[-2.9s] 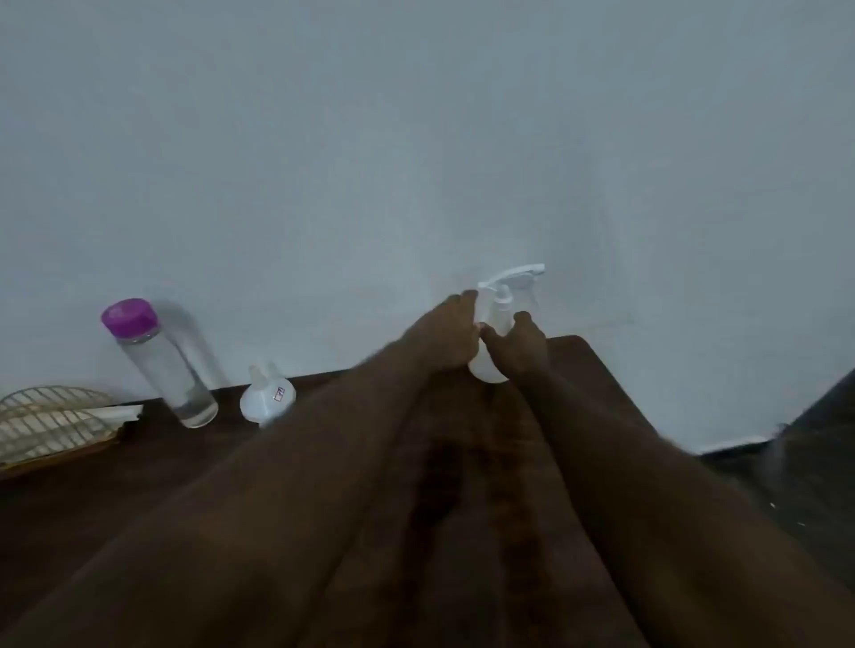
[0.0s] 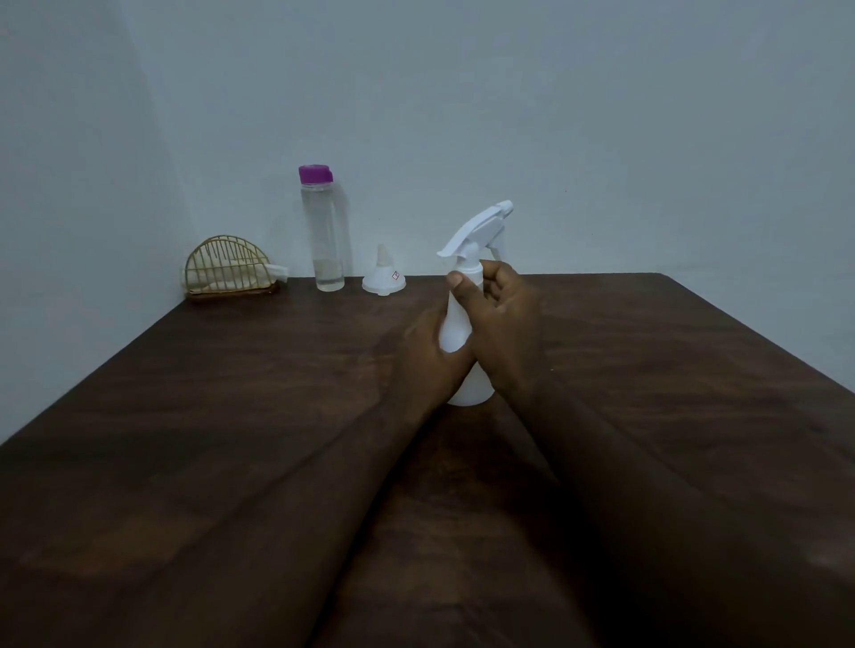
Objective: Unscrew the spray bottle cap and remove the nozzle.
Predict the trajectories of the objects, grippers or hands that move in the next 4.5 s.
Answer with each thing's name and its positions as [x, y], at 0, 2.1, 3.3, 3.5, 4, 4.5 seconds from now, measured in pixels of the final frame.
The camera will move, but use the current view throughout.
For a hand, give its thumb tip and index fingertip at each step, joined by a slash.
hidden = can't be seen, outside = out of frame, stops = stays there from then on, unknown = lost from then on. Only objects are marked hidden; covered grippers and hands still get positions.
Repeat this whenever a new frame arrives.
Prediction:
white spray bottle body: [465, 347] [459, 354] [438, 348] stops
white spray nozzle with tube: [477, 236] [461, 226] [615, 282] [624, 275] [627, 287] [678, 355]
left hand: [486, 333]/[467, 302] [479, 315]/[455, 313] [453, 307]/[430, 305] [452, 307]/[426, 301] [451, 305]/[428, 304] [456, 309]/[433, 313]
right hand: [456, 273]/[460, 272] [447, 250]/[468, 224] [597, 286]/[600, 287] [603, 295]/[608, 286] [604, 308]/[606, 299] [659, 348]/[660, 320]

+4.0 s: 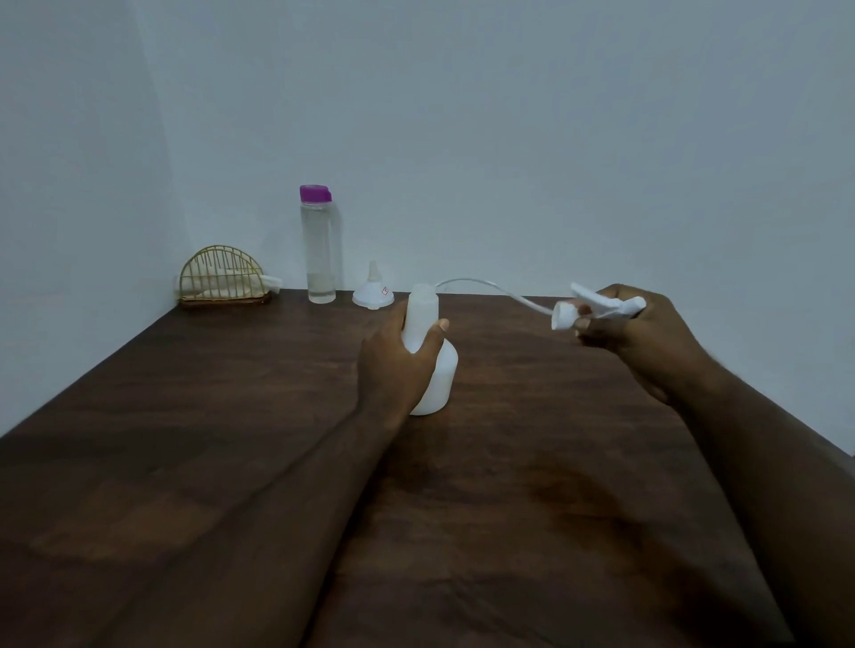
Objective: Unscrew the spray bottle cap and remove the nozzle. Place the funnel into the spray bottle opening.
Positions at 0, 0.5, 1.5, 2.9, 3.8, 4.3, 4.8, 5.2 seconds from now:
white spray nozzle with tube: [594, 309] [634, 367] [609, 402] stops
white plastic funnel: [373, 291] [373, 291] [373, 291] [373, 291] [372, 288] [380, 274] [398, 242] [466, 231]
left hand: [443, 319]/[421, 317] [447, 323]/[426, 326] [431, 319]/[423, 316] [376, 323]/[357, 306] [368, 304]/[355, 275] [363, 299]/[360, 275] [373, 252]/[366, 229] [445, 306]/[414, 271]
right hand: [575, 326]/[577, 319] [621, 363]/[622, 339] [456, 361]/[474, 333] [441, 317]/[442, 319] [368, 305]/[383, 289] [377, 279]/[397, 268] [413, 234]/[417, 223] [479, 195]/[467, 191]

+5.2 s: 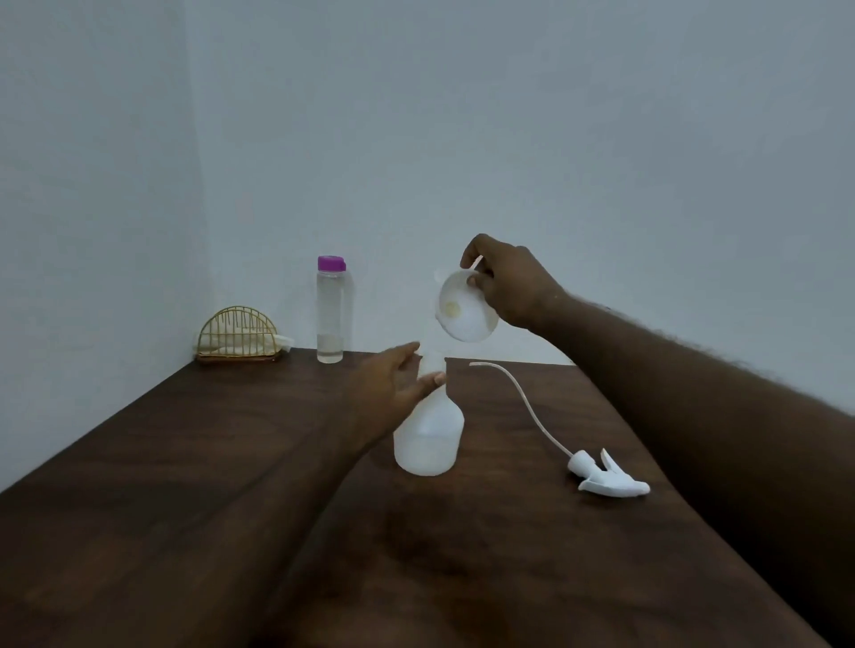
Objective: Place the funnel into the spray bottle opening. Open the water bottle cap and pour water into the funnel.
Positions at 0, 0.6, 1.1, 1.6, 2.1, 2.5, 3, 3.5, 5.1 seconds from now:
white spray bottle body: [430, 421] [442, 429] [444, 431] [443, 431] [440, 436] [440, 433] [445, 426] stops
white plastic funnel: [465, 305] [465, 326] [446, 338] [436, 333] [443, 337] stops
clear water bottle: [330, 317] [330, 317] [330, 317] [330, 317] [330, 317] [330, 317] [330, 317] [330, 317] [325, 440]
purple bottle cap: [331, 263] [331, 263] [331, 263] [331, 263] [331, 263] [331, 263] [331, 263] [331, 263] [324, 345]
left hand: [444, 372]/[417, 338] [454, 403]/[424, 378] [455, 410]/[421, 388] [451, 409]/[422, 388] [425, 418]/[413, 400] [444, 418]/[427, 398] [352, 394]/[345, 391] [291, 386]/[284, 368] [290, 397]/[309, 428]
right hand: [477, 273]/[466, 269] [465, 290]/[442, 298] [431, 300]/[415, 311] [401, 336]/[426, 336] [413, 384]/[442, 415] [446, 417]/[464, 412] [340, 479]/[344, 467] [291, 370]/[331, 358] [289, 489]/[304, 442]

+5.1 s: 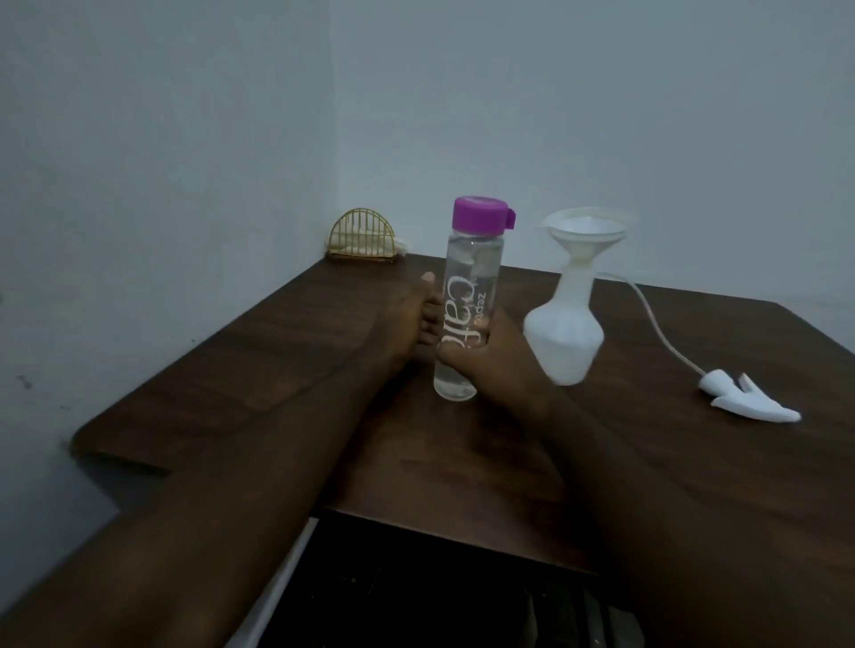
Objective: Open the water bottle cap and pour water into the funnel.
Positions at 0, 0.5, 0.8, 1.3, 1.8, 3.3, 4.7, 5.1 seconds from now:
clear water bottle: [466, 314] [488, 319] [485, 315] [488, 315] [486, 319] [485, 315] [490, 306] [489, 303]
purple bottle cap: [481, 216] [508, 214] [506, 210] [507, 213] [502, 214] [502, 208] [418, 316] [427, 336]
left hand: [429, 278]/[445, 306] [543, 235]/[539, 214] [534, 231]/[523, 214] [467, 178]/[475, 195] [461, 154]/[468, 179] [522, 215]/[494, 179] [402, 293]/[406, 313] [420, 304]/[411, 339]
right hand: [433, 352]/[441, 318] [457, 295]/[460, 278] [453, 279]/[464, 259] [453, 279]/[469, 259] [452, 283]/[468, 267] [449, 273]/[472, 246] [453, 282]/[474, 269] [455, 281]/[479, 264]

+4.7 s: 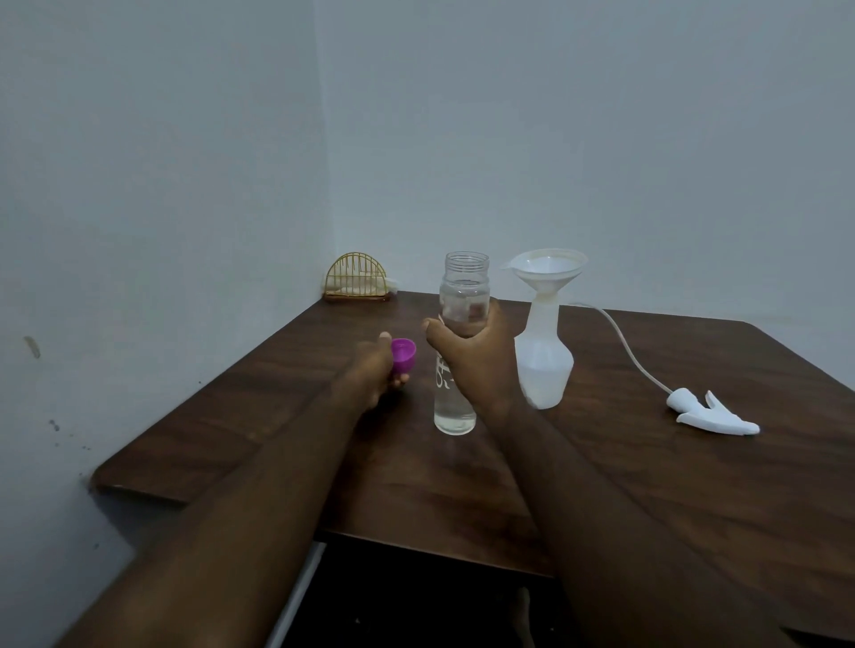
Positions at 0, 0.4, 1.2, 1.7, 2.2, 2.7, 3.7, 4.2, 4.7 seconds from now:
clear water bottle: [460, 345] [459, 342] [550, 345] [635, 331] [668, 310] [679, 293] [684, 285] [688, 280] [692, 277]
purple bottle cap: [401, 354] [409, 373] hidden hidden hidden hidden hidden hidden hidden
left hand: [387, 333]/[393, 351] [405, 342]/[398, 375] [495, 246]/[497, 276] [512, 253]/[516, 283] [515, 253]/[520, 266] stops
right hand: [427, 324]/[447, 311] [430, 323]/[451, 306] [514, 327]/[550, 297] [600, 313]/[623, 294] [624, 300]/[636, 248] [629, 300]/[621, 241] [635, 294]/[618, 227] [641, 291]/[620, 226] [645, 292]/[623, 227]

